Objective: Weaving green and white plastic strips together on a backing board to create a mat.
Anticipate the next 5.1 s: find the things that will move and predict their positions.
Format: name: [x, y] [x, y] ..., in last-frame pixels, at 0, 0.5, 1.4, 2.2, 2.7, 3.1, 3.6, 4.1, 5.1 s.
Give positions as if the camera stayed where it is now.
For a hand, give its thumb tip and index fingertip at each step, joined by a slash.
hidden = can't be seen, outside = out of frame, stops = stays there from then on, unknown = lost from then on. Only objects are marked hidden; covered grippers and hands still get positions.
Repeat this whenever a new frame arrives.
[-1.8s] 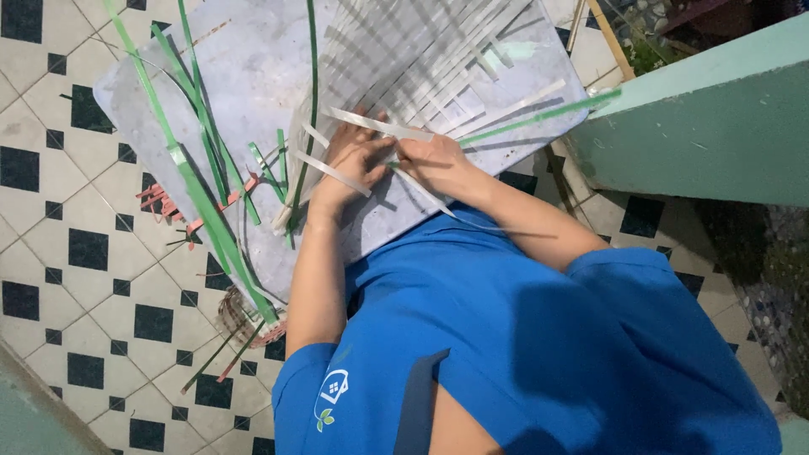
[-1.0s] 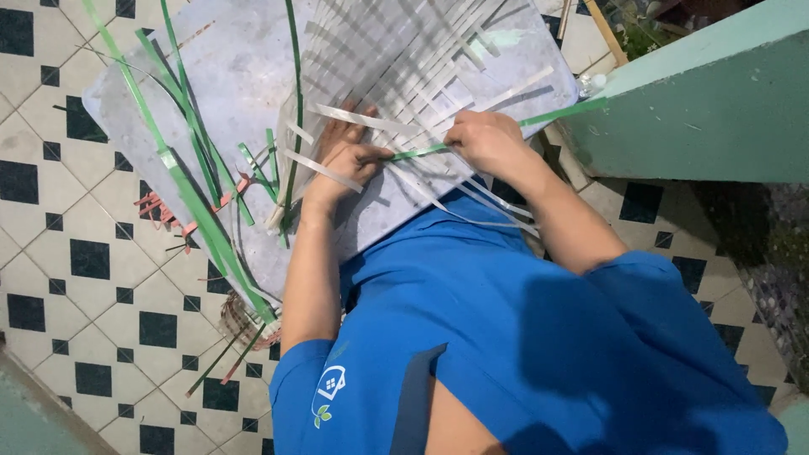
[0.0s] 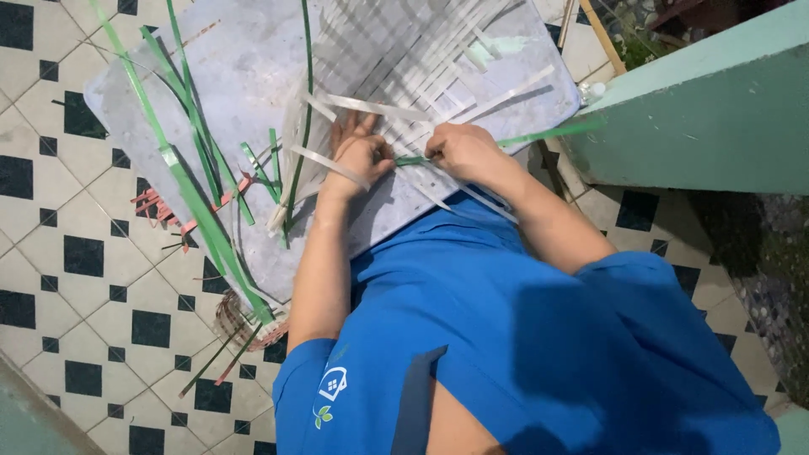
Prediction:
green plastic weaving strip: [501, 144] [491, 140] [495, 156] [502, 145] [504, 141] [504, 139] [504, 139] [507, 130] [505, 162]
right hand: [434, 158]/[431, 156] [488, 140]/[478, 129] [439, 228]/[433, 222] [476, 189]/[471, 184] [439, 197]/[434, 192] [434, 184]/[428, 168] [419, 189]/[414, 181] [417, 178]/[413, 171] [422, 154]/[421, 145]

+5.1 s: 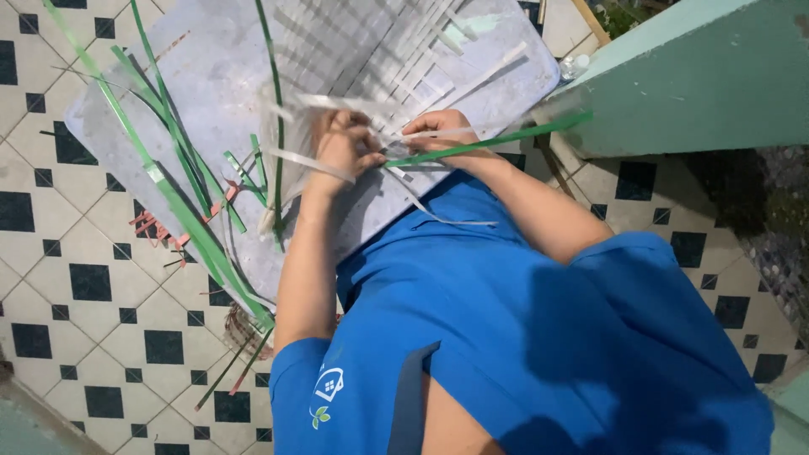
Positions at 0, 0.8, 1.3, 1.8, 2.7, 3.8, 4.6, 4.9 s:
green plastic weaving strip: [487, 143] [485, 206] stops
white woven plastic mat: [356, 61] [370, 61] [370, 40] [367, 35] [361, 60] [350, 59] [340, 60] [334, 57]
left hand: [381, 159]/[375, 149] [396, 152]/[397, 141] [395, 153]/[393, 146] [397, 155]/[396, 142] [392, 151]/[395, 144] [389, 145]/[391, 142] [384, 142]/[384, 139] [381, 139]/[380, 135]
right hand: [404, 143]/[403, 135] [405, 161]/[399, 146] [403, 155]/[395, 148] [400, 160]/[397, 162] [428, 157]/[427, 147] [422, 170]/[419, 153] [439, 195]/[430, 187] [428, 171]/[424, 148]

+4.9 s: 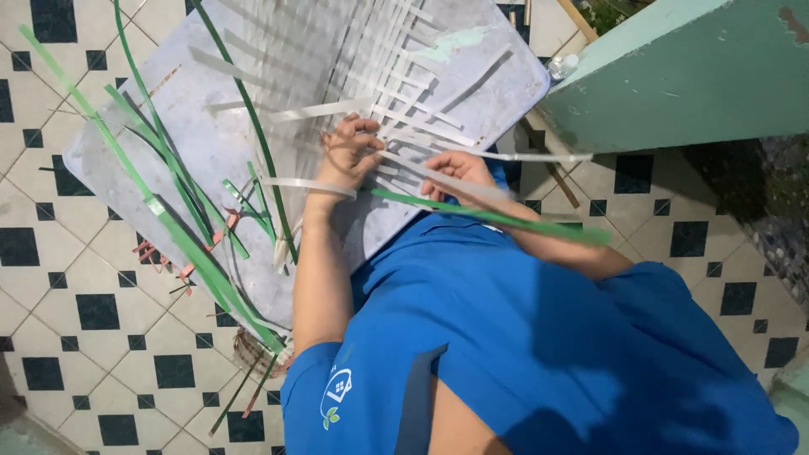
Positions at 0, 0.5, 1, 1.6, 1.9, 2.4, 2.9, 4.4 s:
green plastic weaving strip: [483, 216] [490, 190] [491, 203] [486, 115] [490, 105] [482, 94] [449, 75] [440, 66]
left hand: [380, 155]/[379, 151] [378, 151]/[378, 148] [380, 149]/[380, 147] [380, 148]/[380, 147] [381, 149]/[379, 147] [383, 156]/[382, 152] [385, 161]/[389, 155] [377, 134]/[382, 114]
right hand: [429, 185]/[424, 162] [419, 195]/[414, 187] [409, 212]/[403, 206] [411, 144]/[402, 150] [419, 142]/[411, 150] [416, 138]/[413, 115] [436, 89]/[432, 86] [418, 93]/[413, 89]

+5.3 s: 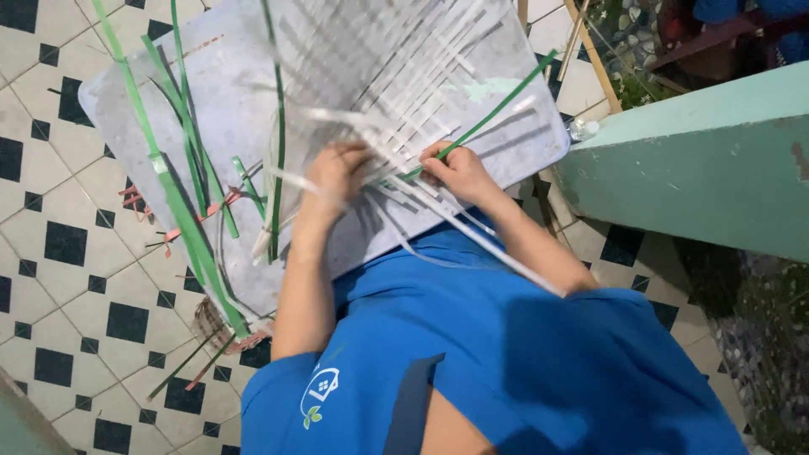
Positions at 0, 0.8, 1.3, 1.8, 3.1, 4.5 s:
green plastic weaving strip: [475, 129] [479, 151] [482, 156] [483, 144] [493, 146] [484, 188]
left hand: [368, 166]/[375, 157] [401, 246]/[403, 237] [384, 162]/[374, 147] [410, 169]/[397, 132] [404, 159]/[387, 129] [394, 158]/[388, 132]
right hand: [424, 161]/[420, 161] [425, 172]/[421, 171] [441, 166]/[438, 160] [442, 164]/[439, 160] [442, 165]/[441, 159] [445, 126]/[443, 118]

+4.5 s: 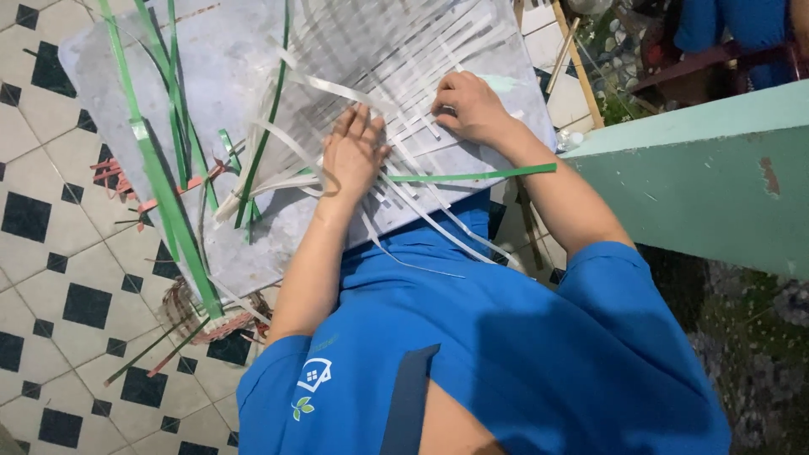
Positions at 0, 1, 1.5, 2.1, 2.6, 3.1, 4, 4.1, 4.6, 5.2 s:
green plastic weaving strip: [470, 177] [470, 177] [470, 177] [470, 177] [470, 177] [470, 177] [470, 177] [470, 177] [470, 177] [465, 109]
left hand: [385, 147]/[381, 121] [389, 150]/[379, 122] [400, 162]/[378, 119] [393, 140]/[379, 118] [390, 144]/[378, 120] [402, 138]/[374, 122] [395, 141]/[382, 112] [396, 140]/[383, 100] [400, 140]/[390, 104] [398, 140]/[386, 106]
right hand: [437, 120]/[436, 112] [442, 128]/[445, 122] [437, 111]/[441, 100] [440, 112]/[437, 99] [445, 111]/[451, 105] [439, 99]/[442, 91] [438, 93]/[442, 78] [456, 80]/[460, 68] [495, 187]/[497, 180] [443, 117]/[444, 118]

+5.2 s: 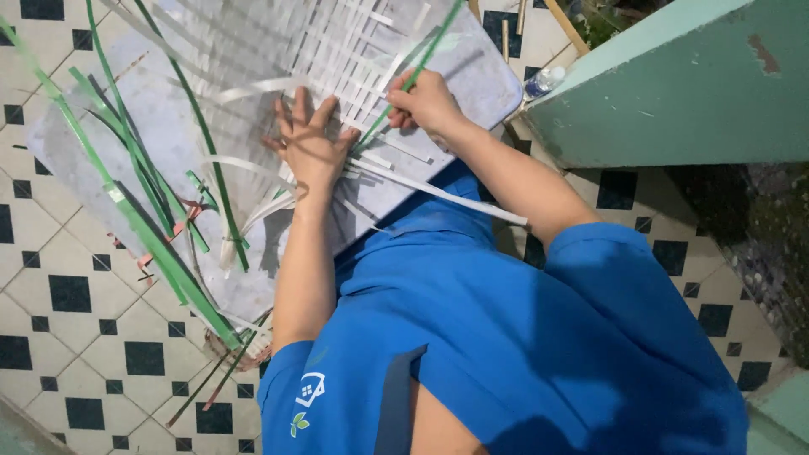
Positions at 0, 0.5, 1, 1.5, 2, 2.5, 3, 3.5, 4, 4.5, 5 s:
green plastic weaving strip: [410, 81] [406, 74] [439, 136] [421, 130] [423, 129] [417, 113] [433, 139] [429, 148] [439, 139] [432, 102] [406, 63]
left hand: [356, 132]/[334, 102] [354, 132]/[334, 106] [356, 132]/[326, 104] [360, 133]/[326, 100] [360, 133]/[324, 102] [368, 136]/[325, 98] [363, 128]/[327, 101] [366, 129]/[327, 104] [369, 128]/[327, 96] [377, 132]/[327, 96] [370, 134]/[329, 99]
right hand: [390, 96]/[391, 97] [384, 91]/[388, 85] [408, 149]/[406, 141] [405, 130]/[396, 130] [402, 134]/[400, 132] [403, 128]/[404, 118] [408, 148]/[412, 141] [405, 149]/[413, 148] [411, 144]/[416, 144] [414, 110]/[415, 102] [387, 80]/[392, 64]

